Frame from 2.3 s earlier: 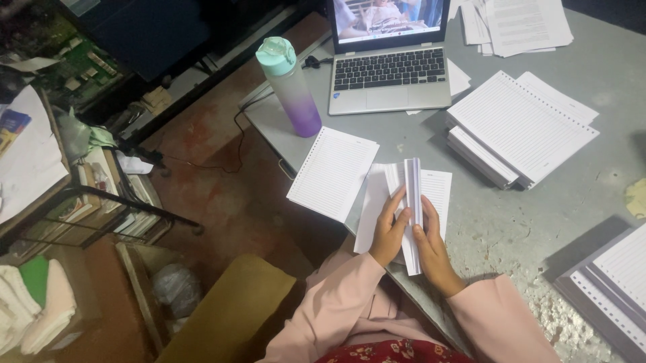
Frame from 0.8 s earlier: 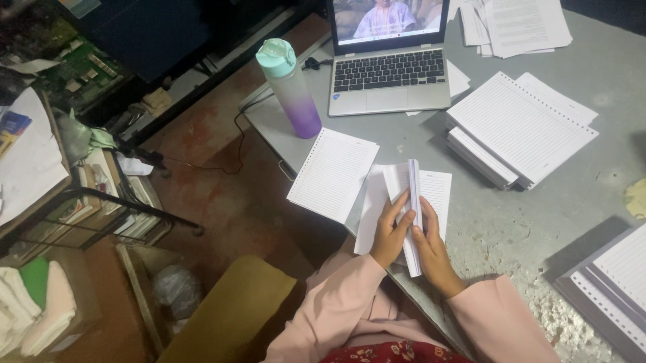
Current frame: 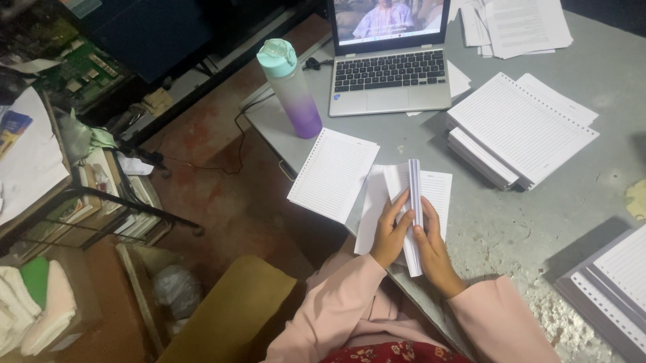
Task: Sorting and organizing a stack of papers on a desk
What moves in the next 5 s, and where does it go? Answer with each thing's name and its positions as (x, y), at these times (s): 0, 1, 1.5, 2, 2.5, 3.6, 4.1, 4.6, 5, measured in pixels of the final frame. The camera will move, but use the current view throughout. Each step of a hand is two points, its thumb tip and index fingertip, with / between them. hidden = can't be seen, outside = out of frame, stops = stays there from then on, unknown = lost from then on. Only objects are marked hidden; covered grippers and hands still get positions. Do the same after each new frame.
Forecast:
first bundle of lined sheets: (409, 215) (407, 214) (408, 215) (419, 217) (417, 218) (535, 304) (539, 317) (512, 281) (372, 200)
left hand: (413, 211)/(409, 187) (406, 209)/(405, 187) (417, 211)/(413, 188) (410, 209)/(406, 187) (400, 210)/(395, 182) (448, 287)/(459, 274) (466, 300)/(475, 294) (441, 282)/(436, 268) (344, 233)/(342, 225)
right hand: (418, 223)/(424, 194) (415, 223)/(423, 192) (415, 224)/(423, 193) (446, 214)/(451, 190) (439, 221)/(435, 212) (574, 324)/(597, 291) unknown

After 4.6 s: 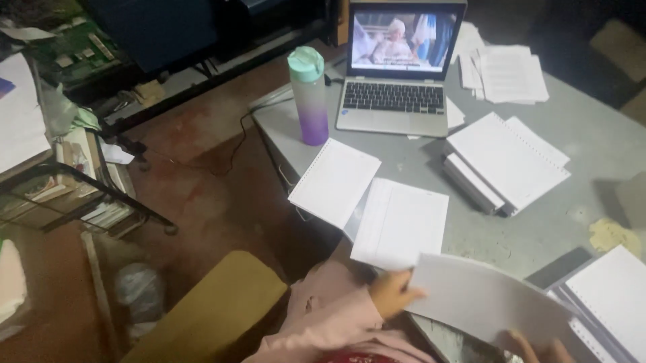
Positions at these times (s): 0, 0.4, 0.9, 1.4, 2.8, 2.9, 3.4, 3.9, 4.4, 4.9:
first bundle of lined sheets: (490, 302) (367, 214) (333, 184) stops
left hand: (427, 297)/(422, 284) (338, 242)/(336, 234) (318, 207)/(316, 200) (347, 224)/(354, 214) (393, 216)/(402, 213) (393, 217)/(402, 214) (395, 218)/(403, 215) (401, 223)/(403, 213) (398, 221)/(394, 204) (403, 223)/(404, 208)

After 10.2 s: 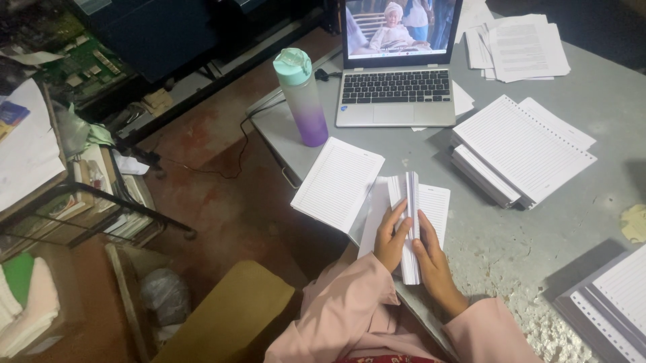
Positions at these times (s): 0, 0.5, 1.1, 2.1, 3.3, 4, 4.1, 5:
second bundle of lined sheets: (408, 227) (408, 228) (407, 227) (407, 228) (432, 236) (522, 312) (522, 321) (333, 177)
left hand: (408, 219)/(406, 198) (413, 221)/(407, 199) (410, 220)/(405, 199) (411, 220)/(408, 199) (391, 249)/(389, 228) (449, 295)/(453, 283) (449, 297)/(461, 291) (325, 198)/(319, 189)
right hand: (416, 241)/(420, 212) (415, 241)/(419, 213) (416, 240)/(420, 213) (416, 241)/(424, 213) (437, 266)/(454, 242) unknown

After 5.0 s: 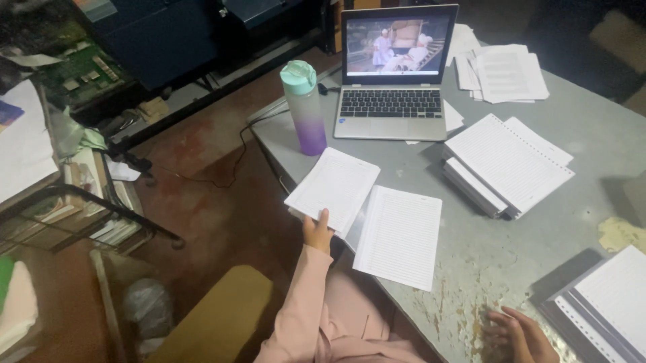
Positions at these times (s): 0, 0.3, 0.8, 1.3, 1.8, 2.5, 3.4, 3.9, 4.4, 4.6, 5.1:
third bundle of lined sheets: (399, 237) (399, 237) (399, 237) (400, 236) (407, 253) (409, 243) (409, 243) (409, 243) (409, 243) (409, 243) (407, 269)
fourth bundle of lined sheets: (616, 297) (616, 297) outside outside (559, 283) (574, 283) (547, 320) (546, 344) (491, 303) (454, 264) (411, 243)
left hand: (324, 210)/(318, 201) (321, 226)/(311, 223) (352, 266)/(356, 273) (363, 267)/(356, 271) (371, 288)/(371, 289) (405, 286)/(411, 289) (483, 292)/(485, 277) (486, 319)/(493, 297) (428, 269)/(430, 246) (356, 252)/(346, 255) (384, 295)/(389, 290)
right hand: (506, 321)/(499, 310) (545, 324)/(542, 319) (623, 348)/(641, 336) outside (582, 320)/(587, 306) (544, 318)/(545, 308) outside outside (516, 343)/outside (460, 302)/(459, 291) (406, 290)/(393, 287)

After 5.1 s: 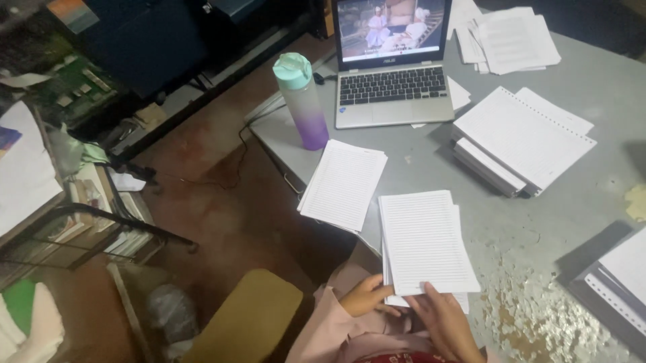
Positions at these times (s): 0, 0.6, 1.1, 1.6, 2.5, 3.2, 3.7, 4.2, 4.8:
fourth bundle of lined sheets: (427, 242) (418, 263) (451, 294) (477, 269) (475, 283) (459, 263) (432, 271) (443, 277) (424, 292)
left hand: (401, 288)/(406, 281) (402, 300)/(404, 280) (371, 265)/(392, 269) (408, 263)/(405, 247) (419, 271)/(407, 256) (397, 255)/(408, 242) (405, 275)/(404, 260) (381, 249)/(405, 252) (386, 287)/(387, 268)
right hand: (424, 283)/(409, 280) (430, 326)/(408, 323) (489, 321)/(488, 309) (525, 301)/(535, 283) (500, 295)/(512, 288) (482, 293)/(483, 288) (480, 294)/(463, 285) (477, 293)/(471, 275) (482, 327)/(487, 298)

